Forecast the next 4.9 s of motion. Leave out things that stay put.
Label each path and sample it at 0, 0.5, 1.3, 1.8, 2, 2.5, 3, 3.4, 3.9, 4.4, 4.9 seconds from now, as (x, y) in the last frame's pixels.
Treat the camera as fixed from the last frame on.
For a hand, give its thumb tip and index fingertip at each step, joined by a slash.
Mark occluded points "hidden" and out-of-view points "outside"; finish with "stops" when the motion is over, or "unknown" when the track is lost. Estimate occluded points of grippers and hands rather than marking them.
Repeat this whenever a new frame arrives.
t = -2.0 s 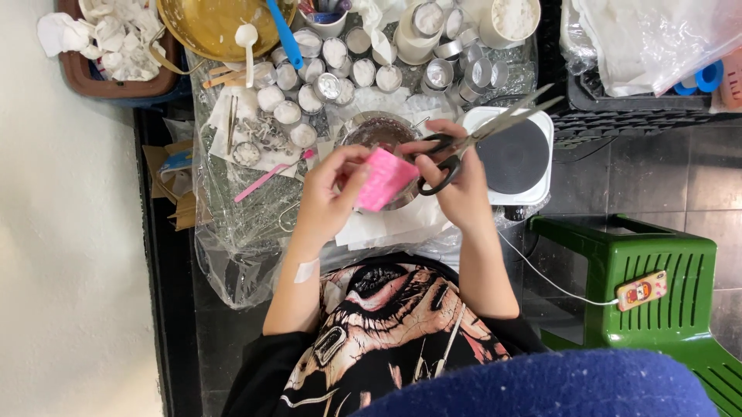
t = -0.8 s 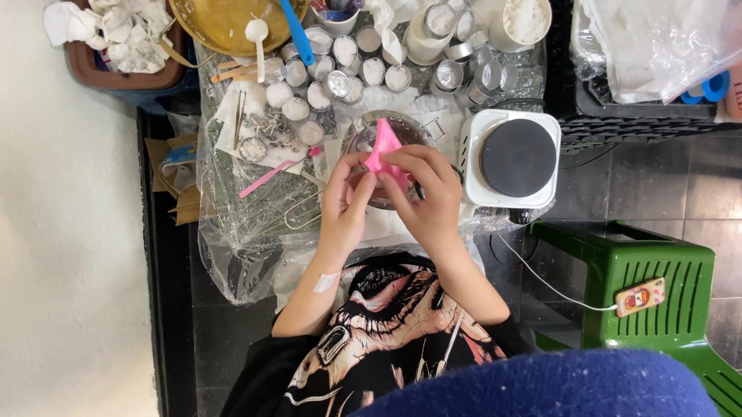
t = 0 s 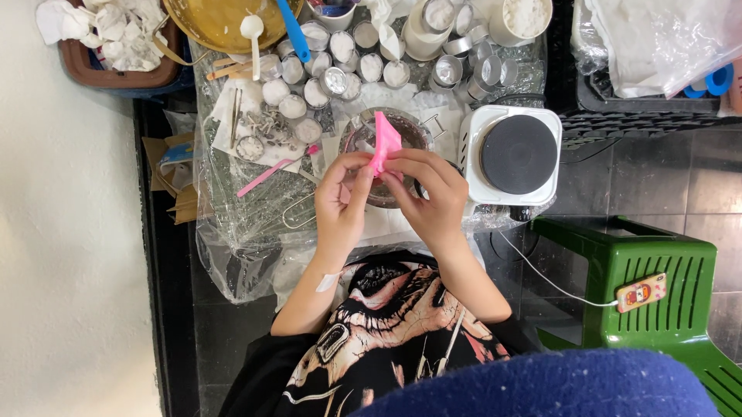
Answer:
pink silicone mold: (384, 146) (380, 147) (380, 147) (380, 148) (381, 150) (382, 150) (389, 156) (390, 162) (385, 169) (392, 165) (395, 162)
left hand: (369, 170)/(374, 163) (372, 174)/(374, 165) (377, 178)/(377, 175) (378, 180)/(377, 174) (382, 182)/(381, 174) (383, 183)/(380, 175) (362, 182)/(367, 175) (375, 177)/(363, 149) (374, 175)/(367, 161) (406, 173)/(396, 154) (402, 174)/(396, 156)
right hand: (383, 173)/(394, 162) (387, 173)/(393, 164) (388, 173)/(397, 164) (387, 178)/(399, 165) (391, 178)/(398, 167) (391, 178)/(399, 167) (414, 165)/(427, 131) (413, 175)/(441, 137) (422, 173)/(444, 138) (416, 171)/(428, 149) (410, 176)/(433, 131)

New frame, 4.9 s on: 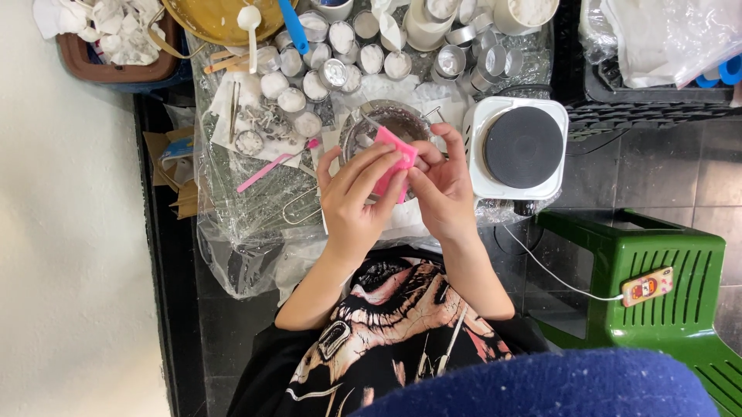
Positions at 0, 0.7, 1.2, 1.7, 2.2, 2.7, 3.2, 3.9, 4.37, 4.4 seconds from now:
small white wax piece: (407, 161) (408, 170) (408, 168) (406, 169) (406, 174) hidden hidden (378, 173) stops
left hand: (402, 172)/(396, 155) (408, 178)/(403, 158) (406, 174)/(399, 160) (405, 175)/(396, 160) (404, 181)/(396, 173) (394, 177)/(398, 170) (403, 181)/(397, 172) (376, 177)/(369, 167) stops
right hand: (410, 174)/(435, 128) (414, 171)/(433, 152) (413, 168)/(442, 167) (411, 170)/(441, 171) (412, 171)/(441, 171) (418, 167)/(441, 166) (421, 163)/(440, 161) stops

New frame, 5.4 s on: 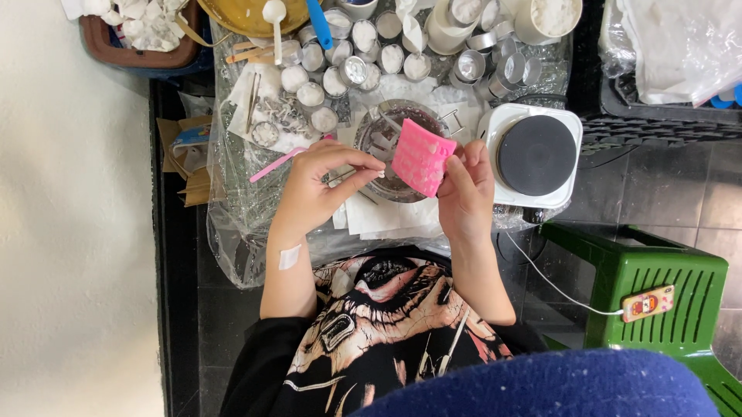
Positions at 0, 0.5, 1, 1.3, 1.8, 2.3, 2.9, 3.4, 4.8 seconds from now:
pink silicone mold: (422, 158) (425, 158) (429, 166) (428, 168) (427, 168) (435, 172) (441, 176) (434, 177) (418, 176)
small white wax piece: (380, 174) (383, 156) hidden hidden hidden hidden hidden hidden hidden
small white wax piece: (432, 148) (437, 149) (433, 157) (431, 162) (434, 166) (430, 171) (437, 168) (430, 160) (393, 149)
left hand: (374, 175)/(376, 166) (381, 163)/(381, 157) (433, 175)/(430, 143) (431, 172)/(425, 146) (431, 172)/(431, 153) (432, 173)/(430, 157) (433, 169)/(434, 151) (426, 164)/(430, 150) (382, 152)/(388, 141)
right hand: (452, 159)/(469, 161) (457, 159)/(472, 160) (455, 168)/(470, 162) (438, 171)/(458, 158) (439, 171)/(466, 167) (439, 177)/(472, 171) (438, 177)/(474, 174) (441, 173)/(474, 174) (429, 165)/(433, 163)

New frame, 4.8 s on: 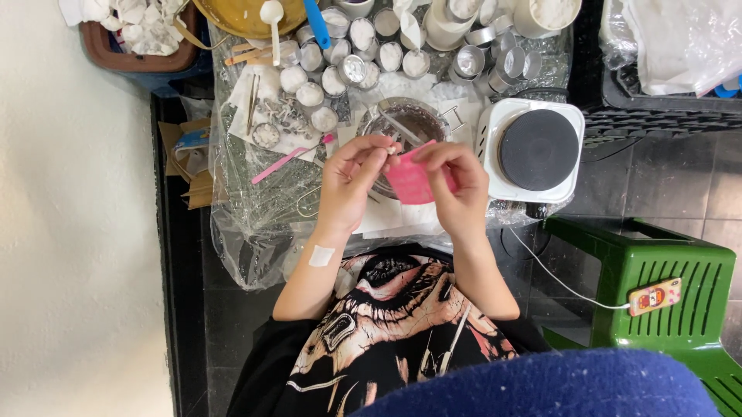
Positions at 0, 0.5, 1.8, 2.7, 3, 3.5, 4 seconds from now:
pink silicone mold: (417, 176) (422, 189) (419, 191) (423, 192) (424, 193) (417, 195) (418, 197)
small white wax piece: (392, 149) (411, 159) (417, 163) stops
left hand: (381, 153)/(387, 142) (400, 166)/(400, 156) (413, 168)/(410, 160) (417, 172)/(417, 155) (415, 175)/(417, 157) (410, 168)/(411, 157) (412, 170)/(410, 163)
right hand: (429, 165)/(432, 163) (414, 170)/(418, 163) (423, 169)/(420, 163) stops

